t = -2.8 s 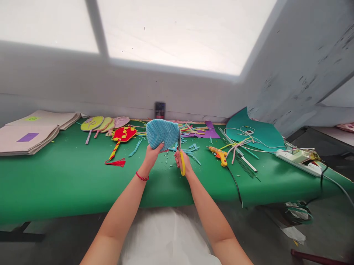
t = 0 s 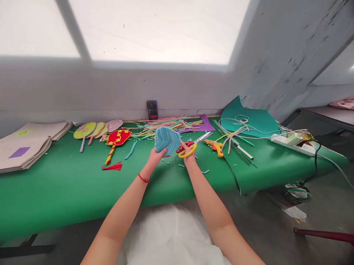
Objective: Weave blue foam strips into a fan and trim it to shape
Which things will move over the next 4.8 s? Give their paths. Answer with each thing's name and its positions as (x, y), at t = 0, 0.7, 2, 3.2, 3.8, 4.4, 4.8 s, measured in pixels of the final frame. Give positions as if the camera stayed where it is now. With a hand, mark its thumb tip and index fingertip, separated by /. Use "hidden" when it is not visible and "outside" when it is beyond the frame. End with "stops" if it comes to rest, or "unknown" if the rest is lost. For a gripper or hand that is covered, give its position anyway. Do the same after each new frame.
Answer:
blue woven fan: (167, 140) (157, 135) (166, 143) (163, 143) (148, 135) (152, 134) (151, 135)
red and yellow scissors: (192, 145) (190, 146) (193, 142) (187, 144) (173, 151) (179, 155) (179, 156)
left hand: (169, 148)/(167, 145) (161, 143)/(159, 139) (161, 146)/(163, 142) (161, 144)/(163, 142) (144, 135)/(144, 133) (147, 135)/(148, 133) (148, 136)/(148, 134)
right hand: (181, 141)/(186, 144) (180, 141)/(183, 144) (179, 144)/(181, 143) (173, 145)/(178, 146) (168, 151)/(169, 157) (172, 155)/(178, 160) (173, 157)/(178, 161)

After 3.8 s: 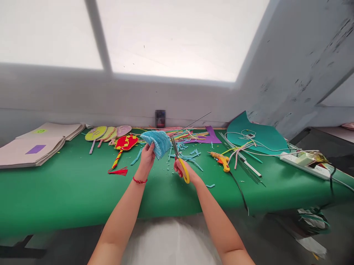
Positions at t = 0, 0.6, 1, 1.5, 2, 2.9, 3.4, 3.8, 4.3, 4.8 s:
red and yellow scissors: (180, 160) (186, 164) (186, 165) (186, 166) (185, 167) (186, 168) stops
left hand: (154, 142)/(154, 140) (157, 142)/(157, 140) (158, 143)/(158, 141) (158, 144)/(158, 142) (156, 145)/(157, 144) (158, 147)/(157, 144) stops
right hand: (175, 159)/(176, 166) (180, 165)/(185, 169) (180, 166)/(185, 171) (180, 167)/(185, 172) (179, 169)/(186, 173) (180, 168)/(187, 173) (179, 169)/(184, 174) (179, 169)/(184, 175) (179, 168)/(183, 177) (180, 166)/(181, 176)

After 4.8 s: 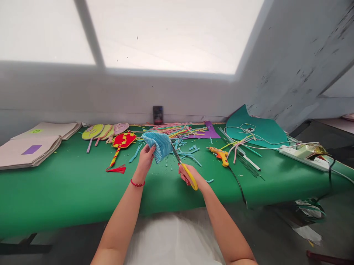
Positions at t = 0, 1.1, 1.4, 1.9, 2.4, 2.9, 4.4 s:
blue woven fan: (158, 145) (159, 145) (157, 144) (167, 152) (168, 152) (168, 151) (176, 154)
red and yellow scissors: (183, 166) (183, 166) (184, 166) (194, 152) (196, 152) (197, 153) (200, 155)
left hand: (155, 145)/(156, 143) (155, 145)/(156, 144) (152, 144)/(153, 143) (162, 149)/(164, 149) (164, 151)/(166, 150) (164, 150)/(164, 149) (168, 154)/(173, 152)
right hand: (177, 163)/(180, 173) (176, 165)/(181, 172) (178, 163)/(182, 171) (181, 151)/(183, 153) (181, 153)/(186, 154) (183, 153)/(187, 153) (187, 151)/(190, 153)

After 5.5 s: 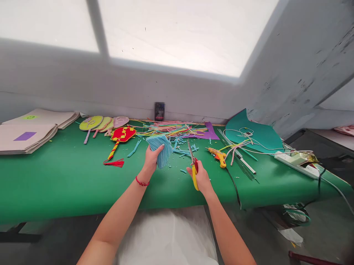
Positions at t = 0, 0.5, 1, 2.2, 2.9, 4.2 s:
red and yellow scissors: (194, 166) (188, 158) (185, 162) (184, 165) stops
right hand: (187, 166)/(192, 168) (182, 162)/(190, 156) (181, 165)/(187, 167) (179, 167)/(186, 169) (177, 167)/(184, 170) (176, 162)/(177, 171)

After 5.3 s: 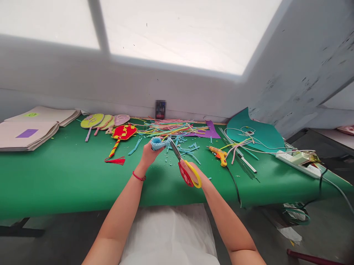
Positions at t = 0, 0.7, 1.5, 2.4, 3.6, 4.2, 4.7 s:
blue woven fan: (158, 144) (156, 140) (158, 145) (160, 147) (162, 140) (149, 135) (146, 134)
red and yellow scissors: (184, 165) (184, 164) (190, 160) (198, 167) (198, 167) (198, 167) (189, 164)
left hand: (164, 147)/(163, 140) (163, 144)/(159, 138) (162, 142)/(157, 139) (165, 145)/(160, 141) (156, 137)/(163, 138) (145, 138)/(147, 135) (142, 139)/(144, 135)
right hand: (178, 160)/(185, 174) (180, 159)/(184, 173) (189, 162)/(192, 161) (170, 144)/(169, 144) (172, 147)/(170, 146) (183, 148)/(183, 146) (195, 164)/(195, 163)

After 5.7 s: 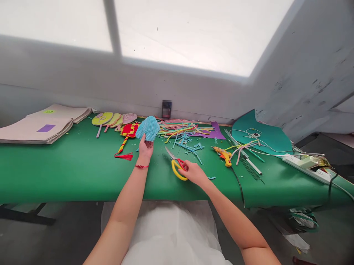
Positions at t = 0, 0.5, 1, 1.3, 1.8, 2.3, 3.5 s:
blue woven fan: (148, 129) (147, 130) (154, 131) (170, 140) (162, 135) stops
red and yellow scissors: (177, 163) (165, 170) (168, 171) (168, 171) (168, 171) (171, 168) (182, 179)
left hand: (144, 135)/(145, 130) (144, 135)/(145, 131) (150, 136)/(152, 132) (165, 141)/(167, 139) (156, 137)/(158, 135) stops
right hand: (179, 170)/(183, 171) (173, 171)/(176, 171) (224, 156)/(229, 158) (225, 157)/(227, 160) (203, 153)/(203, 154) (172, 170)/(173, 164) (185, 184)/(192, 185)

